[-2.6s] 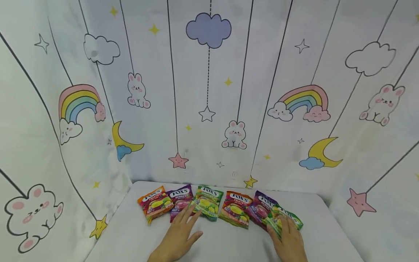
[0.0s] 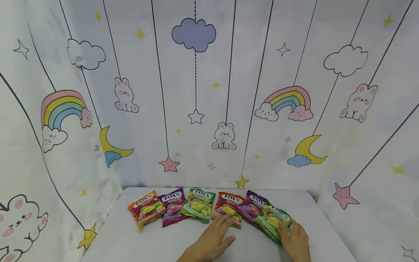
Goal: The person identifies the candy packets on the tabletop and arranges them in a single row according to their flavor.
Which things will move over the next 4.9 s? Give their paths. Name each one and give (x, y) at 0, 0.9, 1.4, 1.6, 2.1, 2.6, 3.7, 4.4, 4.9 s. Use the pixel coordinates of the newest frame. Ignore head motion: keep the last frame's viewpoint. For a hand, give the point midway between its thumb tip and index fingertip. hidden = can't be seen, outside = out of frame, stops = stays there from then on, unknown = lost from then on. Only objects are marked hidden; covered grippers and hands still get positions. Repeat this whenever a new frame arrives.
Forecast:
left hand: (238, 228) (247, 231) (255, 232) (256, 232) (261, 232) (264, 229) (264, 221) (262, 219) (260, 219)
right hand: (289, 223) (292, 224) (293, 224) (293, 223) (295, 221) (295, 218) (295, 213) (293, 215) (292, 217)

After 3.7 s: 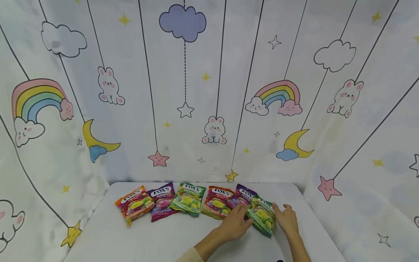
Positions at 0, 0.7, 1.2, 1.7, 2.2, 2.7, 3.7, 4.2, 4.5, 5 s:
green Fox's candy packet: (262, 215) (262, 215) (262, 214) (262, 214) (263, 214) (263, 215) (262, 213) (260, 211) (256, 209) (252, 207)
left hand: (253, 214) (251, 212) (249, 212) (248, 213) (249, 212) (249, 213) (246, 212) (243, 210) (240, 207) (236, 206)
right hand: (282, 205) (281, 207) (280, 209) (281, 211) (282, 210) (283, 211) (283, 206) (280, 204) (277, 202) (274, 201)

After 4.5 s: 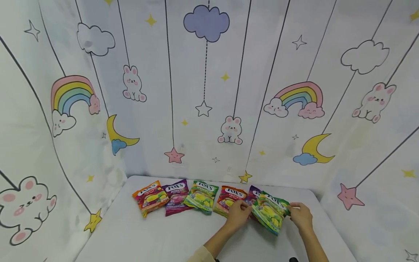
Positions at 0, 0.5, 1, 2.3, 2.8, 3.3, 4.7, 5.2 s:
green Fox's candy packet: (270, 212) (266, 210) (261, 206) (244, 205) (239, 207) (234, 208) (221, 212) (215, 214)
left hand: (253, 209) (249, 208) (244, 204) (227, 204) (222, 206) (217, 207) (203, 213) (197, 215)
right hand: (292, 207) (289, 205) (283, 202) (265, 197) (259, 198) (254, 199) (241, 200) (235, 200)

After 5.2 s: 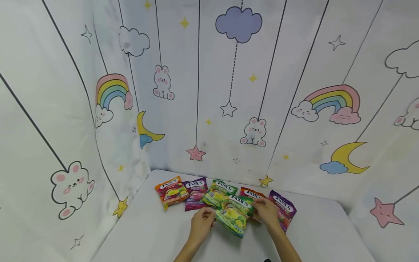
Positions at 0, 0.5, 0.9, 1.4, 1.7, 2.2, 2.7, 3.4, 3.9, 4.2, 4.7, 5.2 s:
green Fox's candy packet: (234, 215) (228, 214) (223, 214) (217, 214) (214, 214) (209, 215) (202, 217) (191, 221) (182, 222) (175, 224) (169, 226) (161, 228)
left hand: (216, 214) (210, 215) (204, 215) (198, 216) (195, 216) (189, 217) (182, 220) (171, 224) (161, 226) (154, 229) (147, 231) (138, 233)
right hand: (255, 203) (250, 203) (244, 203) (238, 202) (235, 203) (229, 203) (222, 205) (212, 207) (202, 208) (196, 209) (190, 211) (182, 214)

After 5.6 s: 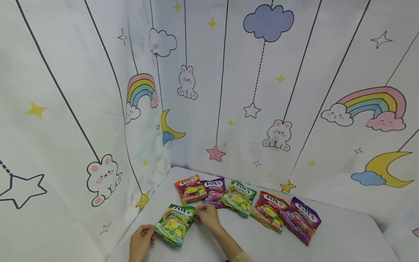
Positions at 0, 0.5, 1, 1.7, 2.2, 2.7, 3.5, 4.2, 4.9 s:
left hand: (154, 228) (152, 230) (152, 232) (152, 233) (152, 232) (152, 228) (156, 219) (172, 213) (191, 211)
right hand: (196, 212) (195, 213) (195, 213) (196, 213) (198, 212) (203, 209) (210, 205) (217, 203) (219, 201)

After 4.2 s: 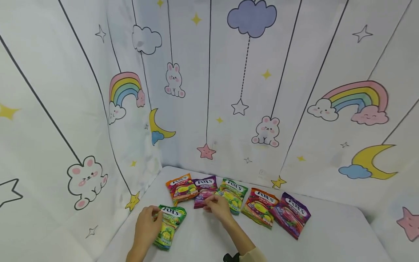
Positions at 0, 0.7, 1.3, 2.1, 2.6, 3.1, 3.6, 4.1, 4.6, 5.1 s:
left hand: (162, 213) (180, 211) (189, 209) (196, 208) (200, 207) (204, 206) (206, 206) (208, 205) (211, 205) (213, 204)
right hand: (207, 202) (209, 200) (214, 198) (221, 196) (224, 195) (227, 195) (230, 194) (234, 193) (240, 192) (245, 191)

